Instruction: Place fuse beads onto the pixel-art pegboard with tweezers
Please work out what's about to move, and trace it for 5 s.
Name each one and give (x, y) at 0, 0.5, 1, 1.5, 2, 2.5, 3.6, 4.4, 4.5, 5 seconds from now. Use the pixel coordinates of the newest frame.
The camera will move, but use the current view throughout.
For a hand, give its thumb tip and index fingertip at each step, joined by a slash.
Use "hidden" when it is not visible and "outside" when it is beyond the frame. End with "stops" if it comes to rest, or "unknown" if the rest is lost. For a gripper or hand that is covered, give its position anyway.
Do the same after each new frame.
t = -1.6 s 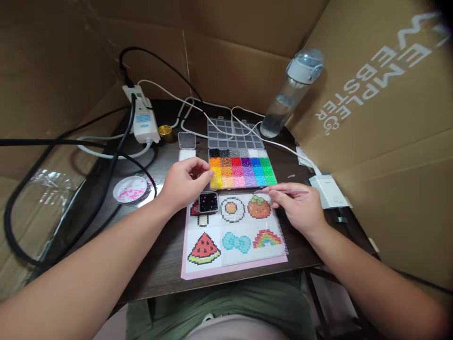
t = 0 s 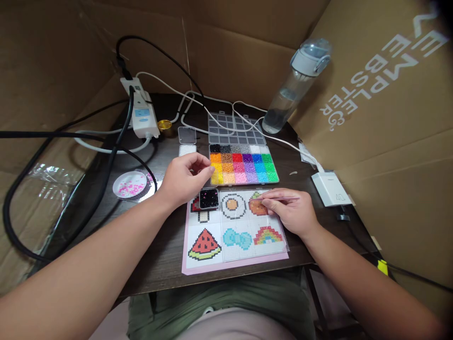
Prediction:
pink tweezers: (275, 198) (276, 198) (282, 194) (237, 189) (238, 195) (237, 196) (237, 196) (263, 166) stops
right hand: (262, 200)/(258, 199) (262, 200)/(259, 199) (266, 194)/(263, 193) (221, 194)/(221, 193) (223, 198)/(223, 199) (223, 200)/(221, 200) (221, 201)/(221, 200) (255, 165)/(256, 168) stops

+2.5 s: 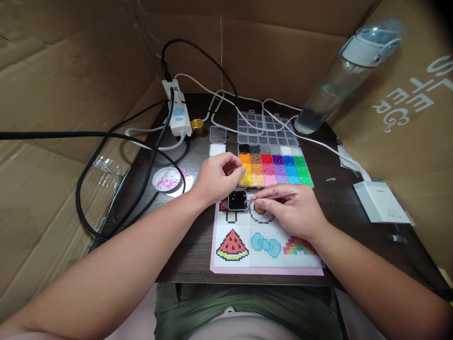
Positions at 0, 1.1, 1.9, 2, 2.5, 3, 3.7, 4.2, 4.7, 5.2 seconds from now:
pink tweezers: (270, 197) (270, 198) (304, 167) (306, 167) (304, 167) (302, 164) (307, 158) (301, 170) (295, 173) (272, 193)
right hand: (254, 201)/(252, 200) (253, 201)/(251, 200) (296, 166)/(294, 169) (298, 165)/(295, 168) (297, 166)/(295, 170) (299, 158)/(308, 167) (309, 156)/(310, 158) (295, 161)/(290, 167) (286, 168)/(279, 173) (261, 194)/(254, 195)

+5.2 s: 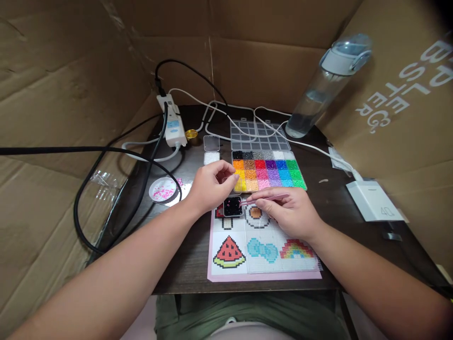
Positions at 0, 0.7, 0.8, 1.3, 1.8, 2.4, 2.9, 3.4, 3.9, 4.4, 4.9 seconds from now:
pink tweezers: (265, 198) (264, 199) (264, 199) (264, 200) (278, 190) (315, 205) (310, 207) (307, 207) (309, 207) (311, 204) (291, 186)
right hand: (254, 200)/(247, 201) (253, 199)/(246, 200) (253, 200)/(245, 200) (252, 200)/(244, 201) (265, 189)/(261, 189) (302, 203)/(293, 202) (298, 205)/(289, 206) (299, 205)/(290, 206) (300, 207)/(294, 205) (304, 202)/(298, 199) (278, 184)/(272, 183)

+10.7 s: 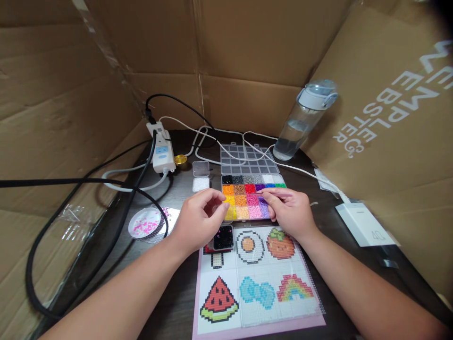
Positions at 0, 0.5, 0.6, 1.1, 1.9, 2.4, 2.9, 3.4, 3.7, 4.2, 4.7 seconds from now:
pink tweezers: (271, 194) (271, 193) (271, 193) (272, 193) (289, 196) (282, 197) (285, 198) (319, 249) (309, 253) stops
right hand: (262, 192)/(258, 194) (263, 192)/(258, 194) (262, 192)/(258, 194) (263, 192)/(259, 193) (278, 194)/(272, 194) (271, 195)/(266, 198) (274, 194)/(269, 197) (305, 244)/(295, 239) (299, 250)/(288, 244) stops

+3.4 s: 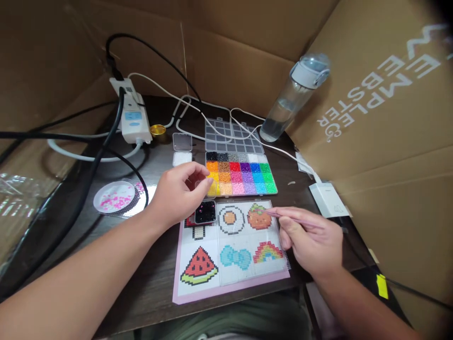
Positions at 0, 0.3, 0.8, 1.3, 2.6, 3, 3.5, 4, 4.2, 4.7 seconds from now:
pink tweezers: (292, 218) (282, 223) (278, 222) (280, 223) (246, 218) (245, 219) (247, 216) (278, 216) stops
right hand: (281, 215)/(272, 211) (274, 221)/(265, 217) (270, 221)/(261, 217) (271, 221)/(262, 217) (233, 218)/(227, 219) (233, 218)/(226, 220) (236, 214)/(230, 216) (269, 214)/(261, 213) stops

